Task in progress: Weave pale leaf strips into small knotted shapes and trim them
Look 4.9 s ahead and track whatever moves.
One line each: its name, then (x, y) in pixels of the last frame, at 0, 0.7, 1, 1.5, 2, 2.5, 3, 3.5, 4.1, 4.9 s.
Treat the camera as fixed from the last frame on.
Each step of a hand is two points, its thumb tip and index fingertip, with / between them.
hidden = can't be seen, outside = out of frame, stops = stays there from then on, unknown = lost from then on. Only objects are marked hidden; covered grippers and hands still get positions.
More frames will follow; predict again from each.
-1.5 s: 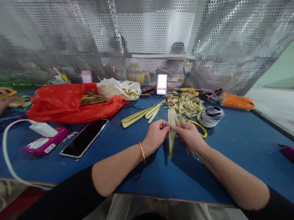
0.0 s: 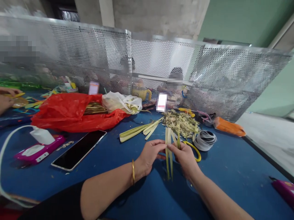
bundle of pale leaf strips: (169, 150) (165, 152) (165, 152) (164, 152) (162, 149) (161, 150) (165, 158) (166, 161) (166, 169) (166, 171)
left hand: (169, 145)/(170, 146) (169, 142)/(170, 145) (170, 143)/(170, 144) (170, 143)/(168, 144) (167, 140)/(165, 142) (169, 141)/(165, 143) (174, 149)/(174, 149) (175, 151)/(174, 153) (182, 159)/(178, 161) (181, 159)/(175, 163)
right hand: (167, 143)/(173, 151) (169, 143)/(169, 151) (167, 145)/(171, 154) (167, 146)/(167, 156) (168, 146)/(169, 158) (165, 149)/(170, 159) (174, 141)/(173, 138) (173, 142)/(175, 143) (172, 144)/(172, 147) (180, 140)/(167, 143)

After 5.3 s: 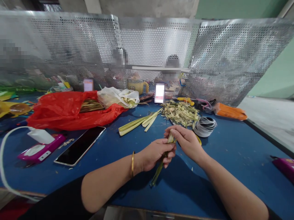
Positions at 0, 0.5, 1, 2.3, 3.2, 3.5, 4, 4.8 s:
bundle of pale leaf strips: (164, 157) (166, 155) (164, 156) (161, 157) (186, 118) (176, 130) (154, 141) (159, 138)
left hand: (180, 146)/(173, 149) (178, 143)/(175, 150) (175, 139)/(175, 146) (176, 139)/(173, 150) (157, 124)/(157, 131) (163, 126)/(172, 134) (157, 127)/(158, 128) (168, 138)/(166, 143)
right hand: (172, 129)/(166, 131) (186, 121)/(172, 118) (173, 129)/(167, 122) (171, 132)/(170, 135) (202, 113)/(201, 116) (181, 131)/(176, 132) (152, 171)/(154, 169) (168, 134)/(170, 138)

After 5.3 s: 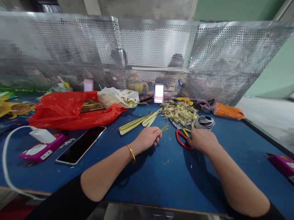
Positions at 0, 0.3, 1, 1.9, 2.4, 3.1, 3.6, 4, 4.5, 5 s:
bundle of pale leaf strips: (154, 134) (154, 136) (155, 140) (155, 138) (155, 138) (154, 152) (152, 148) (148, 143) (146, 139) (147, 139)
scissors with red and yellow handles: (184, 134) (170, 131) (170, 131) (170, 131) (170, 131) (170, 131) (170, 131) (170, 131) (171, 133) (206, 168)
black spool of white thread: (204, 124) (204, 124) (213, 133) (224, 134) (224, 134) (224, 134) (224, 134) (207, 134) (209, 137) (209, 137)
left hand: (161, 131)/(161, 139) (161, 133)/(162, 141) (162, 136)/(162, 143) (161, 136)/(161, 143) (162, 137)/(162, 143) (172, 142)/(169, 146) (164, 136)/(163, 139) (160, 130)/(159, 133) (156, 125)/(156, 129) (156, 126)/(156, 130)
right hand: (189, 139)/(191, 138) (182, 127)/(188, 125) (212, 130)/(210, 121) (196, 133)/(197, 132) (206, 140)/(204, 142) (172, 161)/(168, 160) (182, 148)/(183, 145) (200, 129)/(201, 127) (175, 141)/(173, 135) (201, 172)/(199, 171)

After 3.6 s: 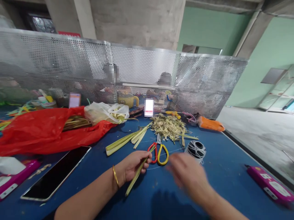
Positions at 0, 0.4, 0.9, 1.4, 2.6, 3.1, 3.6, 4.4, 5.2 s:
bundle of pale leaf strips: (140, 169) (136, 165) (134, 160) (135, 159) (135, 162) (136, 164) (137, 166) (141, 166) (143, 154)
scissors with red and yellow handles: (158, 149) (158, 149) (159, 150) (191, 189) (175, 177) (172, 182) stops
black spool of white thread: (195, 152) (190, 152) (194, 153) (194, 153) (194, 153) (193, 152) (195, 142) (201, 147) (201, 147)
left hand: (152, 155)/(151, 158) (149, 149)/(147, 152) (144, 144)/(144, 148) (144, 145)/(144, 149) (147, 147)/(146, 151) (149, 149)/(148, 153) (151, 149)/(150, 155) (154, 151)/(154, 157) (151, 150)/(153, 157)
right hand: (168, 169)/(170, 164) (185, 146)/(187, 143) (164, 159)/(162, 152) (187, 193)/(186, 191) (174, 178)/(175, 167) (187, 147)/(195, 139) (183, 138)/(185, 132) (164, 145)/(166, 150) (158, 152)/(161, 158)

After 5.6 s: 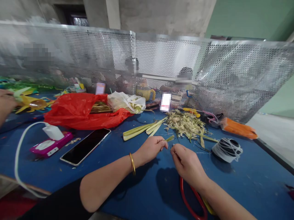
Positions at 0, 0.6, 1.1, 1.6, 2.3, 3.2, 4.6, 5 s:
bundle of pale leaf strips: (156, 146) (162, 156) (158, 146) (157, 147) (161, 144) (159, 145) (154, 159) (156, 161)
left hand: (166, 142)/(167, 149) (172, 157)/(173, 165) (168, 142)/(168, 149) (165, 143)/(167, 149) (169, 142)/(169, 148) (168, 142)/(167, 148) (170, 150)/(168, 154) (169, 147)/(170, 149)
right hand: (173, 151)/(173, 158) (175, 146)/(178, 152) (172, 151)/(172, 157) (170, 163)/(168, 170) (178, 140)/(180, 146) (174, 145)/(174, 151) (170, 149)/(170, 155) (172, 147)/(173, 151)

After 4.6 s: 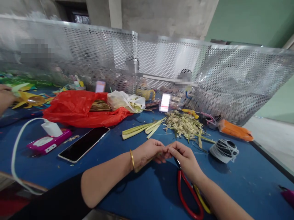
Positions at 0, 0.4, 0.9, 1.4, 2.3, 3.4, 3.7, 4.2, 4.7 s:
bundle of pale leaf strips: (153, 158) (155, 160) (155, 165) (154, 165) (154, 166) (153, 167) (153, 166) (155, 175) (156, 181)
left hand: (169, 150)/(167, 153) (168, 146)/(169, 148) (168, 151)/(169, 153) (169, 151)/(171, 153) (169, 150)/(170, 152) (169, 149)/(168, 151) (168, 146)/(168, 150) (168, 147)/(166, 151) (169, 154)/(168, 159)
right hand: (169, 148)/(168, 154) (171, 146)/(171, 151) (166, 155)/(166, 161) (170, 150)/(168, 154) (171, 146)/(171, 151) (171, 148)/(169, 151) (172, 147)/(170, 151) (173, 153)/(171, 153) (169, 149)/(170, 153)

